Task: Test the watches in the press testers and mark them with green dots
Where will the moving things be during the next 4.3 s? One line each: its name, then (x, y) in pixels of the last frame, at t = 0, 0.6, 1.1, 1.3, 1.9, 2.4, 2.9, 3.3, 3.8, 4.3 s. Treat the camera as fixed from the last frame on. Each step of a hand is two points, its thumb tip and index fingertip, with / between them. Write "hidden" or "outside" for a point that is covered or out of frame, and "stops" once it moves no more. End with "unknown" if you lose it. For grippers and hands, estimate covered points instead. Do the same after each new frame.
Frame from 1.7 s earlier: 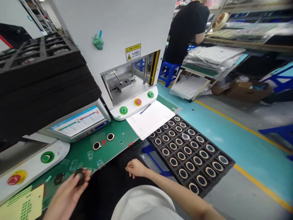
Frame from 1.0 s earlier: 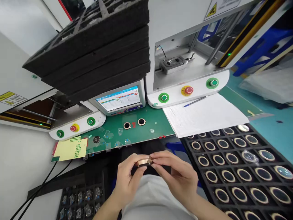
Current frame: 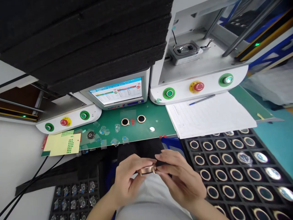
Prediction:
rose-gold round watch: (147, 169) (115, 151) (126, 145) (123, 148) (118, 151) (129, 149) (132, 149) (133, 149) (194, 116) (202, 116)
rose-gold round watch: (125, 122) (125, 122) (125, 122) (125, 122) (125, 122) (125, 122) (125, 122) (125, 122) (125, 122) (119, 122)
clear protective film with blue tab: hidden hidden (118, 141) (118, 141) (121, 142) (117, 152) (115, 150) (119, 150) hidden hidden
small red sticker: hidden (157, 152) (120, 178) (114, 180) (94, 176) (102, 174) (105, 180) (111, 181) (123, 146) (110, 136)
left hand: (146, 172)/(154, 163) (115, 148)/(115, 142) (119, 149)/(120, 140) (114, 150)/(116, 143) (109, 147)/(113, 148) (113, 146)/(124, 146) (112, 149)/(122, 144) (118, 150)/(125, 142) (130, 129)/(131, 124) (120, 123)/(119, 117)
right hand: (161, 169)/(155, 170) (158, 150)/(159, 157) (120, 174)/(123, 178) (117, 171)/(127, 170) (125, 141)/(126, 144) (128, 153)/(130, 157) (126, 153)/(127, 156) (128, 151)/(131, 146) (190, 117)/(190, 118) (173, 119)/(174, 117)

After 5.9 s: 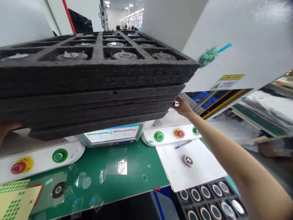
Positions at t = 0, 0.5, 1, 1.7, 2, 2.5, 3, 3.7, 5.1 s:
rose-gold round watch: (59, 190) (59, 190) (59, 190) (59, 190) (59, 190) (59, 190) (59, 190) (63, 192) outside
right hand: (169, 102)/(171, 100) (165, 100)/(166, 98) (151, 126)/(154, 128) (111, 158)/(116, 156) outside outside outside outside outside

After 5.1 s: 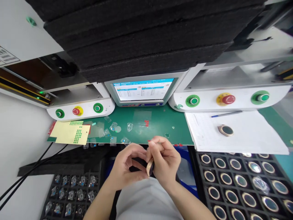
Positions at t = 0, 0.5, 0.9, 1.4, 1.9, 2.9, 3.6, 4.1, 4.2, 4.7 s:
rose-gold round watch: (150, 166) (148, 168) (147, 176) (150, 169) (151, 172) (150, 162) (136, 163) (135, 170) (136, 170) (143, 178)
small red sticker: (150, 141) (143, 154) (137, 167) (158, 177) (156, 180) hidden hidden (138, 168) (139, 169) hidden
left hand: (152, 178)/(148, 154) (153, 181)/(151, 154) (158, 194)/(151, 172) (157, 184)/(151, 156) (157, 185)/(153, 159) (149, 171)/(152, 150) (138, 152)/(143, 163) (136, 167)/(147, 173) (136, 170)/(147, 173) (146, 184)/(154, 167)
right hand: (152, 140)/(151, 145) (145, 149)/(144, 152) (140, 164)/(138, 169) (158, 172)/(160, 181) (156, 175)/(157, 184) (165, 168)/(168, 171) (162, 165)/(165, 169) (143, 173)/(138, 159) (143, 172)/(136, 160) (145, 175)/(141, 173)

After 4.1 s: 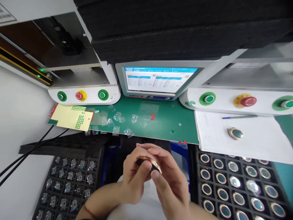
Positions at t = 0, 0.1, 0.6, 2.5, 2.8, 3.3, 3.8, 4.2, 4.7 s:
rose-gold round watch: (149, 164) (150, 165) (159, 173) (157, 171) (158, 169) (175, 117) (179, 119) stops
left hand: (149, 161)/(159, 168) (149, 164)/(159, 167) (156, 178)/(169, 163) (154, 150)/(161, 172) (156, 148)/(162, 162) (154, 129)/(154, 123) (153, 129)/(152, 120) stops
right hand: (155, 168)/(151, 153) (156, 167)/(150, 153) (159, 171)/(156, 168) (155, 184)/(174, 163) (155, 178)/(171, 165) (171, 117)/(171, 115) (152, 115)/(151, 116) stops

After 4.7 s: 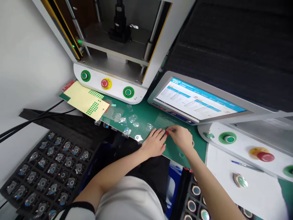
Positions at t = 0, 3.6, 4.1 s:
rose-gold round watch: hidden (83, 172) (167, 187)
small red sticker: (167, 131) (145, 178) (188, 161)
left hand: (166, 144)/(167, 135) (89, 168)/(78, 174) (158, 201)/(155, 174)
right hand: (168, 130)/(167, 130) (148, 181)/(149, 183) (167, 187)/(189, 167)

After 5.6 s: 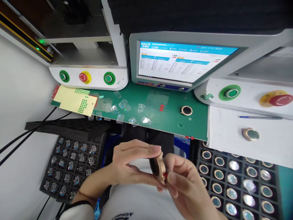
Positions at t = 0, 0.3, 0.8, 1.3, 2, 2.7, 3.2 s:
rose-gold round watch: (158, 167) (158, 167) (155, 168) (141, 147) (151, 160) (165, 166) (159, 158)
small red sticker: (165, 175) (166, 175) hidden hidden (156, 159) (156, 151) (157, 145)
left hand: (168, 186)/(164, 150) (170, 191)/(166, 151) (159, 199)/(161, 146) (139, 138)/(144, 145) (157, 167)/(166, 158) (165, 172)/(179, 160) (156, 144)/(163, 160)
right hand: (169, 174)/(172, 180) (168, 172)/(172, 182) (175, 173)/(162, 166) (181, 156)/(178, 160) (157, 156)/(150, 148) (166, 159)/(163, 161) (194, 161)/(179, 149)

